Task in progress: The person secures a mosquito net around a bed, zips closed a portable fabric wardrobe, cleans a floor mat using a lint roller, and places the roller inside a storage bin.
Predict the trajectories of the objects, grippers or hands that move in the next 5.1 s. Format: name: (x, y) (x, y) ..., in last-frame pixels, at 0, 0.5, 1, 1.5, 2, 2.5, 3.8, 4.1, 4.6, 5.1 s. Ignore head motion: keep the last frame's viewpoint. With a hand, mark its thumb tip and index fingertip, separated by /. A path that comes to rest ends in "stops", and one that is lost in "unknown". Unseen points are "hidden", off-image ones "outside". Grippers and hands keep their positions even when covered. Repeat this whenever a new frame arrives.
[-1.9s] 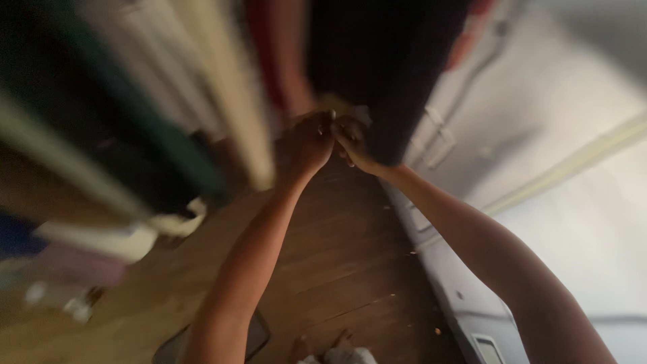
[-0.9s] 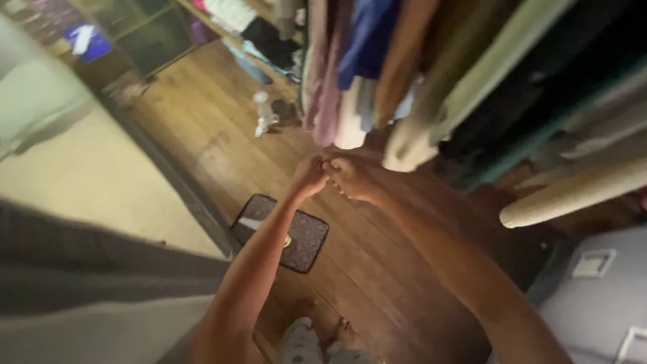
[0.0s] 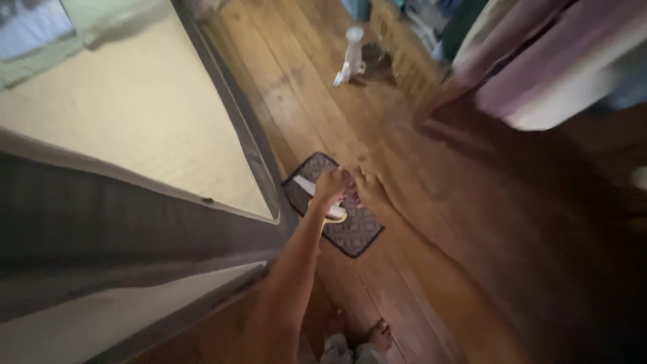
yellow lint roller: (335, 214) (335, 214) (329, 212) (326, 214) (315, 228) stops
white lint roller sheet: (306, 185) (306, 185) (323, 195) (317, 195) (308, 196) (312, 227) (170, 305) (136, 321) hidden hidden
left hand: (342, 167)/(346, 177) (325, 201)/(325, 205) (320, 204)/(312, 203) (322, 207)/(314, 207) (312, 197)/(295, 196) (305, 190)/(305, 194) (173, 299)/(162, 292) (140, 319)/(132, 316) (115, 347)/(112, 347) (140, 332)/(107, 344)
right hand: (354, 167)/(349, 178) (346, 190)/(346, 198) (338, 198)/(345, 192) (332, 197)/(342, 178) (332, 190)/(333, 185) (313, 199)/(305, 195) (172, 292)/(166, 290) (168, 298)/(164, 298) (174, 307)/(172, 306) (172, 306)/(168, 307)

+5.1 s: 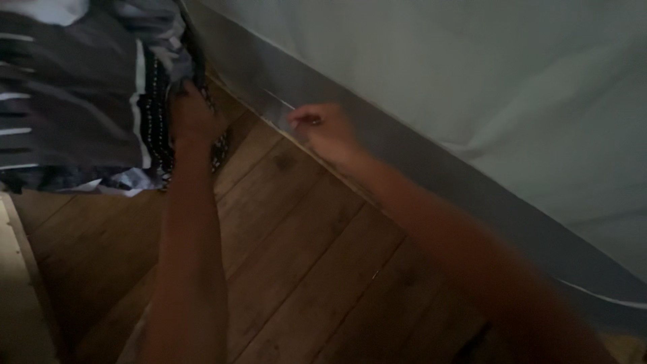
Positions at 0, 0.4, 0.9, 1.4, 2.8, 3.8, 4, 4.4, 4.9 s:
left hand: (221, 109)/(187, 74) (279, 116)/(269, 90) (445, 193)/(434, 183) (596, 297)/(583, 299) (606, 263)/(596, 255) outside unknown
right hand: (296, 123)/(289, 119) (307, 118)/(318, 88) (466, 186)/(435, 190) (602, 291)/(581, 292) (558, 325)/(586, 307) outside unknown

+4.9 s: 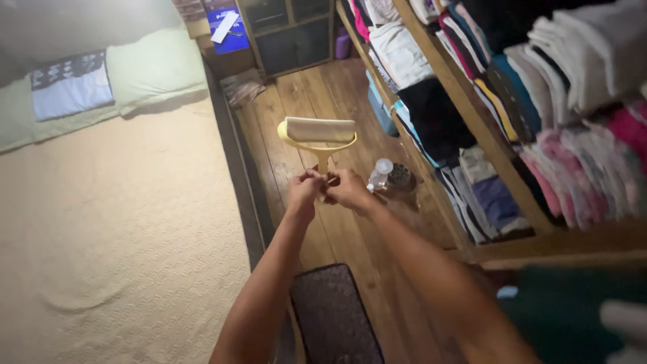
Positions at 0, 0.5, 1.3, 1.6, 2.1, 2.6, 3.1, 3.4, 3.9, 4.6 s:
yellow lint roller: (319, 136) (290, 126) (347, 147) (384, 143) (418, 119) (400, 121) (402, 121) (416, 113) (416, 113) hidden
left hand: (323, 179)/(320, 180) (291, 165)/(289, 163) (341, 172)/(342, 170) (370, 163)/(370, 160) (388, 145)/(392, 143) (373, 148)/(379, 147) (365, 151)/(370, 149) (364, 146)/(364, 146) (321, 123)/(321, 133) (278, 107)/(256, 94)
right hand: (323, 190)/(323, 188) (290, 169)/(290, 168) (339, 179)/(338, 178) (371, 174)/(369, 170) (408, 134)/(409, 135) (401, 122)/(400, 126) (403, 124)/(408, 127) (392, 120)/(393, 121) (343, 135)/(339, 119) (300, 114)/(299, 91)

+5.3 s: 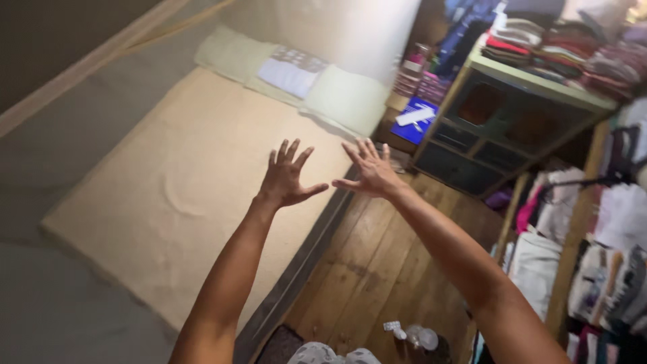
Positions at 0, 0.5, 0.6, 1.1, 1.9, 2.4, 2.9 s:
left hand: (325, 189)/(310, 146) (324, 196)/(310, 148) (328, 197)/(315, 150) (331, 196)/(316, 150) (318, 202)/(294, 152) (317, 205)/(294, 150) (323, 206)/(299, 153)
right hand: (334, 188)/(343, 144) (342, 188)/(352, 141) (345, 187)/(355, 141) (352, 186)/(358, 139) (355, 192)/(358, 141) (354, 193)/(355, 141) (355, 194)/(352, 142)

